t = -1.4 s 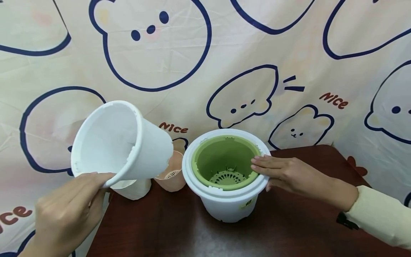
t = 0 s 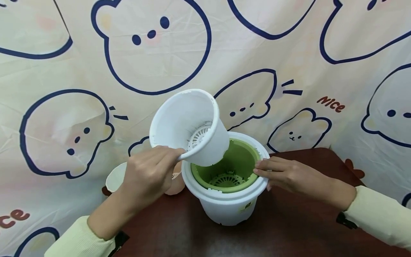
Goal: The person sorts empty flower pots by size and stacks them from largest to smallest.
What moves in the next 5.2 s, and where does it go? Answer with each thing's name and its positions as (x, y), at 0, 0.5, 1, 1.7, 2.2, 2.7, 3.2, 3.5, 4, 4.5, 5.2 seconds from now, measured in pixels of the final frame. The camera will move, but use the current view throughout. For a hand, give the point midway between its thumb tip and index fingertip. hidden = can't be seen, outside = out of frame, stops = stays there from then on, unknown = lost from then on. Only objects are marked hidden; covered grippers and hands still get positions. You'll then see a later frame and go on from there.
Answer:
white round-rimmed flower pot: (190, 129) (211, 134) (219, 143) (225, 159) (223, 160) (225, 162) stops
left hand: (178, 153) (196, 156) (205, 160) (210, 174) (216, 178) (213, 182) (215, 180) (210, 181) (211, 181) (214, 181) (188, 155)

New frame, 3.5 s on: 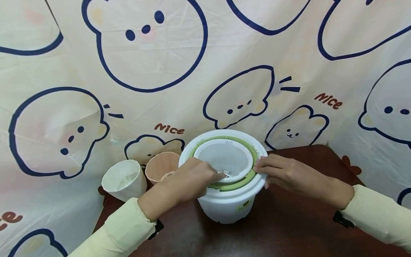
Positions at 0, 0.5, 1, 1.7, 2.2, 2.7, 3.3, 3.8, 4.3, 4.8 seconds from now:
small cream faceted flower pot: (125, 181) (125, 181) (125, 181) (125, 181) (125, 181) (124, 180) (123, 181) (122, 183) (111, 172) (96, 158)
left hand: (208, 180) (208, 180) (212, 180) (184, 154) (120, 168) (121, 189) (120, 194) (119, 196) (107, 186) (93, 169)

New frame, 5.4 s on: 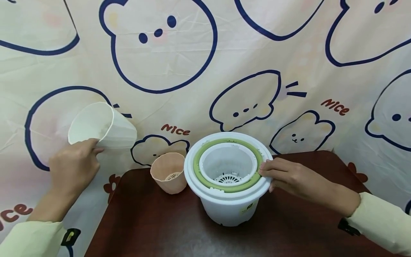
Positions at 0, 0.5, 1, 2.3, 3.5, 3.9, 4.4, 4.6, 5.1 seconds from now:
small cream faceted flower pot: (103, 128) (114, 119) (142, 116) (199, 124) (225, 152) (226, 156) (226, 160) (228, 162) (228, 164)
left hand: (94, 143) (103, 137) (128, 136) (184, 149) (207, 164) (209, 169) (211, 175) (213, 178) (214, 180)

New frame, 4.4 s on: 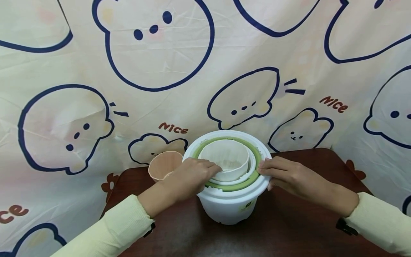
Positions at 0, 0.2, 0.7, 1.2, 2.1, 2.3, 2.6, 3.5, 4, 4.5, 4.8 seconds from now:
small peach faceted flower pot: (166, 167) (166, 167) (166, 167) (166, 167) (166, 167) (166, 167) (167, 171) (167, 170) (163, 168) (158, 159) (154, 156)
left hand: (209, 174) (211, 177) (212, 179) (213, 179) (156, 153) (157, 162) (163, 175) (155, 185) (150, 183) (146, 173) (143, 170)

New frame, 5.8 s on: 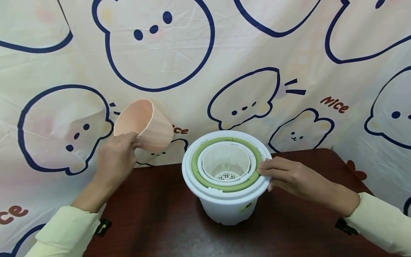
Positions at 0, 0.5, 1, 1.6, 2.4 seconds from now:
small peach faceted flower pot: (145, 126) (153, 114) (169, 114) (197, 122) (220, 147)
left hand: (134, 142) (143, 132) (158, 134) (184, 143) (203, 160)

